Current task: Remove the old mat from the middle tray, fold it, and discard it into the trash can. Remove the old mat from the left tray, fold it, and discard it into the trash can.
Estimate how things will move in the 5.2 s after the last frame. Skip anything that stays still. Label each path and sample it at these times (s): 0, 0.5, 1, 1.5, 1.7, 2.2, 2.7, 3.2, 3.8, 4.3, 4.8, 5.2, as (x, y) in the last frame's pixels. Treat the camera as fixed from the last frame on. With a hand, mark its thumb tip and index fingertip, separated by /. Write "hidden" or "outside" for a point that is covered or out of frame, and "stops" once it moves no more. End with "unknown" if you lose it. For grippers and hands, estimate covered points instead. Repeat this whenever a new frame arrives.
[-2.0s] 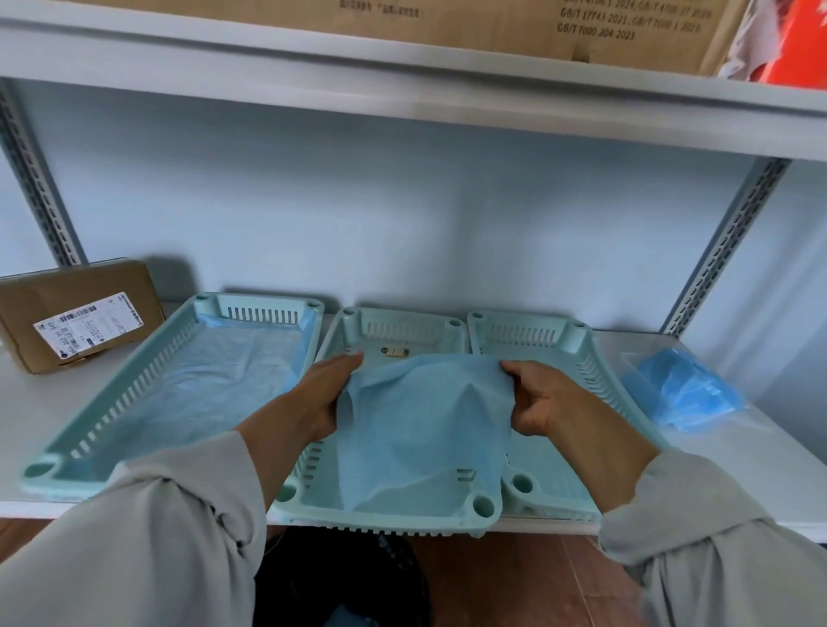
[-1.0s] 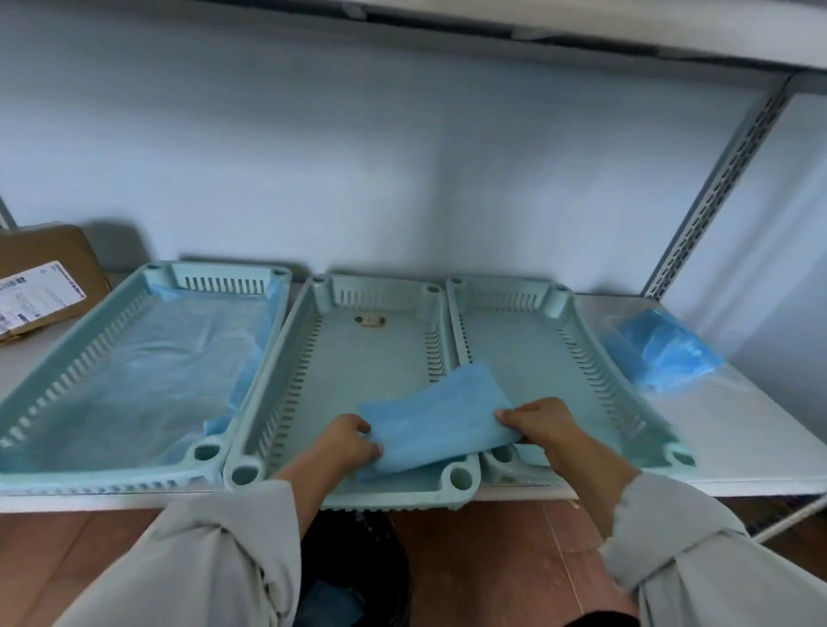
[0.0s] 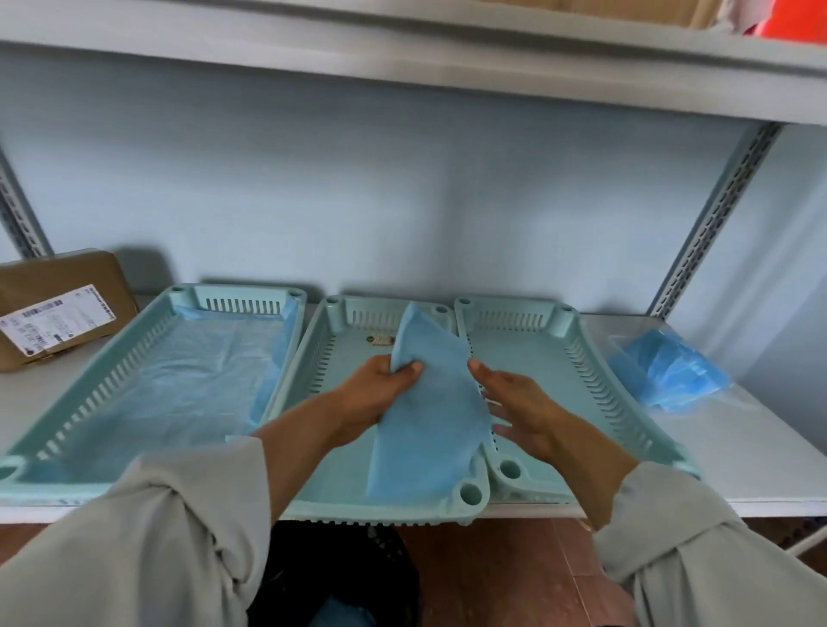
thin blue mat: (430, 407) (447, 438) (468, 443) (457, 426) (444, 424) (412, 474) (336, 614) outside outside outside hidden hidden
thin blue mat: (181, 385) (181, 385) (181, 385) (181, 385) (181, 385) (181, 385) (181, 385) (181, 385) (181, 385) (181, 385) (181, 389) (209, 394)
left hand: (423, 363)/(435, 373) (399, 390)/(379, 374) (424, 452)/(415, 438) (442, 434)/(427, 448) (429, 408)/(427, 410) (402, 452)/(417, 432) (265, 579)/(260, 599) (251, 576)/(256, 582) (187, 485)/(191, 500) (210, 403)/(221, 403) (235, 436)/(227, 434) (251, 334)/(246, 350)
right hand: (465, 363)/(468, 381) (467, 379)/(477, 381) (500, 440)/(512, 449) (482, 428)/(491, 386) (474, 441)/(460, 404) (416, 446)/(409, 449) (348, 579)/(352, 580) (355, 596)/(357, 591) (208, 509)/(218, 515) (271, 398)/(259, 397) (257, 426)/(245, 415) (249, 374)/(267, 306)

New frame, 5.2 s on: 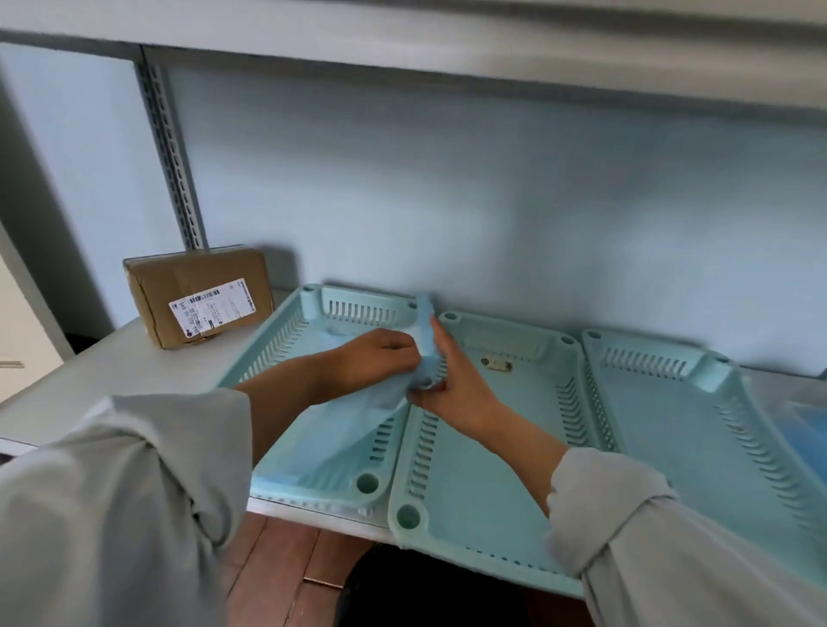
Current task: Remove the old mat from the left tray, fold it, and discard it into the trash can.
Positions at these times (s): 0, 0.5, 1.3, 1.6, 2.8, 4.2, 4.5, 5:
thin blue mat: (355, 407) (457, 429) (572, 507) (573, 491) (580, 444) (610, 424) (599, 421) (625, 395)
left hand: (415, 357)/(413, 374) (476, 485)/(482, 384) (527, 581)/(539, 572) (528, 478)/(521, 493) (528, 383)/(509, 350) (528, 312)/(548, 301) (521, 319)/(538, 306) (533, 310)/(544, 291)
right hand: (401, 395)/(419, 325) (539, 407)/(544, 424) (691, 503)/(681, 515) (689, 502)/(710, 516) (724, 394)/(719, 388) (765, 390)/(759, 364) (736, 427)/(725, 376) (759, 362)/(767, 327)

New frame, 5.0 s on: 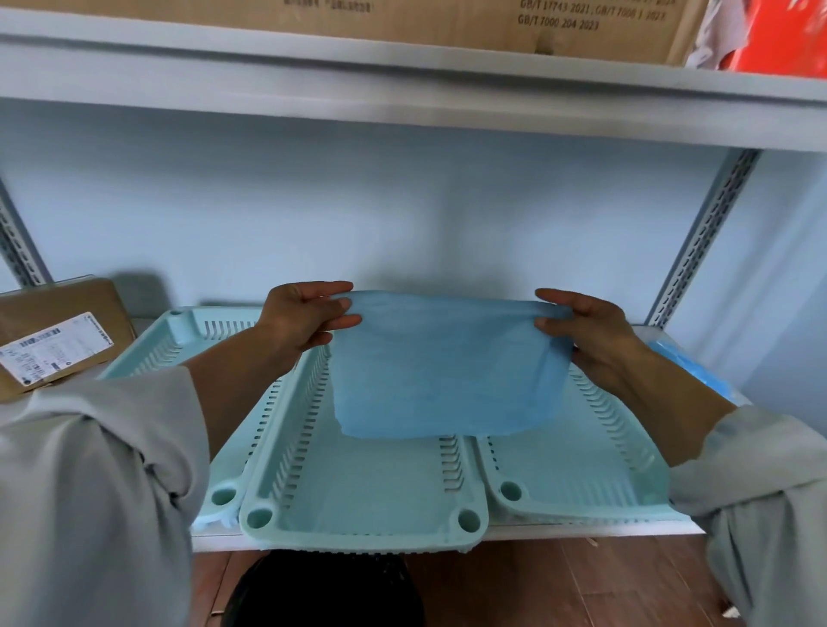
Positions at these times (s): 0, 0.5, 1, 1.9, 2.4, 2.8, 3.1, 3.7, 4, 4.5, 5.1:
thin blue mat: (448, 365) (454, 394) (445, 422) (430, 429) (413, 447) (431, 430) (439, 434) (469, 472) (473, 467) (480, 474) (436, 456)
left hand: (349, 304)/(354, 285) (353, 324)/(355, 321) (340, 438)/(352, 425) (431, 387)/(445, 402) (400, 337)/(425, 364) (368, 368)/(350, 331) (356, 390)/(362, 358) (386, 488)/(393, 489) (390, 472)/(386, 468) (396, 500)/(392, 456) (428, 421)/(433, 433)
right hand: (533, 320)/(538, 290) (536, 345)/(548, 340) (537, 461)/(528, 444) (504, 393)/(535, 370) (491, 408)/(466, 420) (495, 399)/(504, 386) (505, 383)/(509, 364) (523, 487)/(545, 469) (536, 467)/(549, 475) (534, 485)/(559, 448) (481, 367)/(479, 363)

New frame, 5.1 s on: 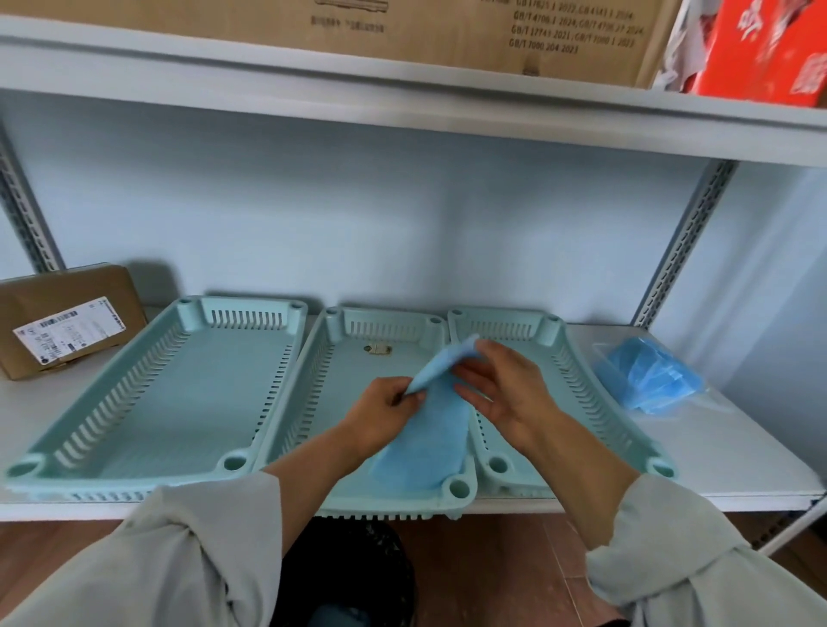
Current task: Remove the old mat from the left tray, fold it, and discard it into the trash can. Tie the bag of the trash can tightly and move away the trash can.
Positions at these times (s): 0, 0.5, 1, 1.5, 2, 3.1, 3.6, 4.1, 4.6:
thin blue mat: (430, 420) (410, 415) (419, 413) (413, 427) (394, 553) outside stops
black trash bag with red drawstring: (344, 577) (344, 577) (344, 577) (344, 577) (344, 577) outside outside outside outside
round green trash can: (344, 582) (344, 582) (344, 582) (344, 582) (344, 582) (344, 582) outside outside outside
left hand: (423, 394)/(428, 405) (377, 356)/(382, 365) (369, 384)/(384, 354) (386, 399)/(385, 394) (355, 537)/(367, 520) (272, 563)/(282, 537) (267, 586)/(262, 571) (335, 587)/(358, 543) outside
right hand: (472, 346)/(471, 345) (446, 400)/(456, 385) (454, 385)/(455, 371) (415, 427)/(431, 398) (405, 523)/(404, 528) (359, 618)/(364, 594) outside/(435, 617) outside outside

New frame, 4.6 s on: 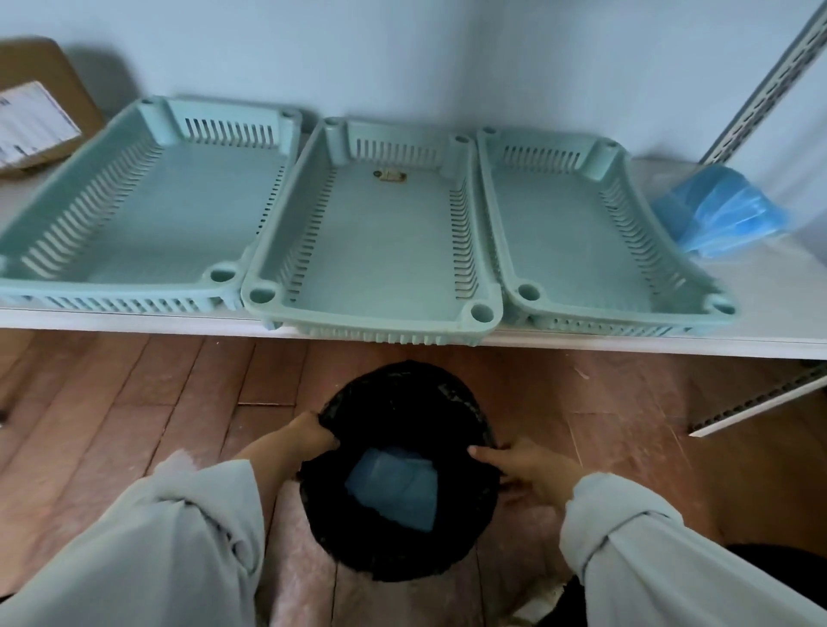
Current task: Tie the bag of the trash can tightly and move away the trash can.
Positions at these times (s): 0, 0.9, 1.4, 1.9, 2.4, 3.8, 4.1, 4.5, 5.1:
black trash bag with red drawstring: (399, 471) (401, 480) (398, 482) (395, 490) (390, 472) (350, 483) (356, 485) (376, 489) (392, 486)
left hand: (336, 443)/(326, 439) (308, 463)/(308, 464) (284, 417)/(286, 419) (316, 444)/(317, 451) (323, 388)/(324, 380) (410, 314)/(412, 323) (402, 296)/(409, 300) (405, 246)/(412, 291) (412, 263)/(432, 297)
right hand: (462, 450)/(484, 458) (492, 470)/(505, 474) (495, 504)/(515, 493) (495, 509)/(494, 509) (479, 393)/(467, 395) (426, 311)/(414, 299) (407, 372)/(389, 390) (450, 304)/(420, 313) (400, 349)/(379, 381)

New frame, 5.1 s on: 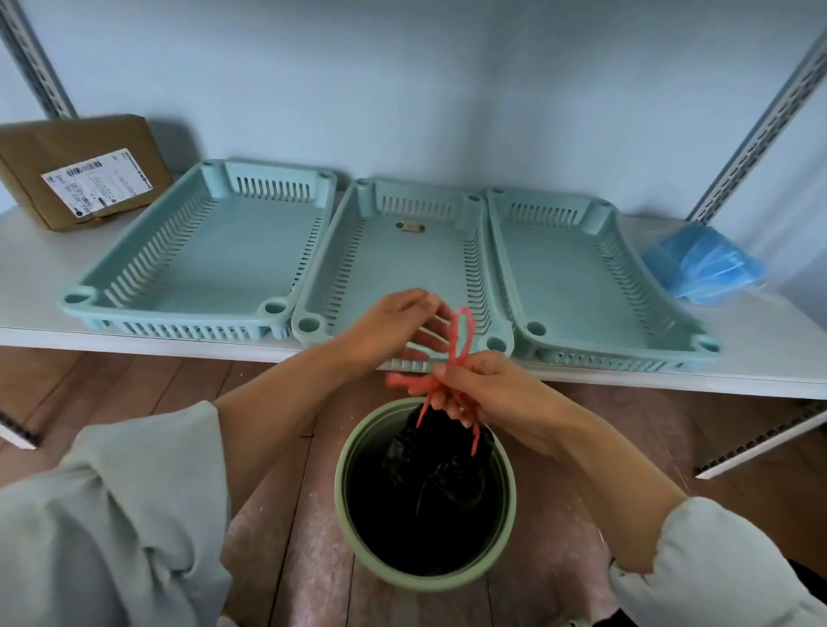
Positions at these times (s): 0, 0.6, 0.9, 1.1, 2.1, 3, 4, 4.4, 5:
black trash bag with red drawstring: (439, 459) (445, 480) (434, 474) (432, 472) (435, 474) (416, 484) (427, 499) (420, 479) (419, 470)
left hand: (442, 299)/(458, 327) (484, 428)/(479, 426) (454, 427)/(459, 414) (434, 397)/(439, 413) (454, 389)/(461, 399) (446, 340)/(409, 308) (426, 443)/(445, 425) (443, 426)/(451, 418) (414, 408)/(419, 412)
right hand: (432, 369)/(414, 395) (441, 361)/(429, 356) (442, 382)/(431, 376) (456, 409)/(450, 403) (453, 369)/(453, 375) (414, 410)/(401, 439) (434, 453)/(430, 442) (440, 423)/(439, 414) (433, 414)/(449, 422)

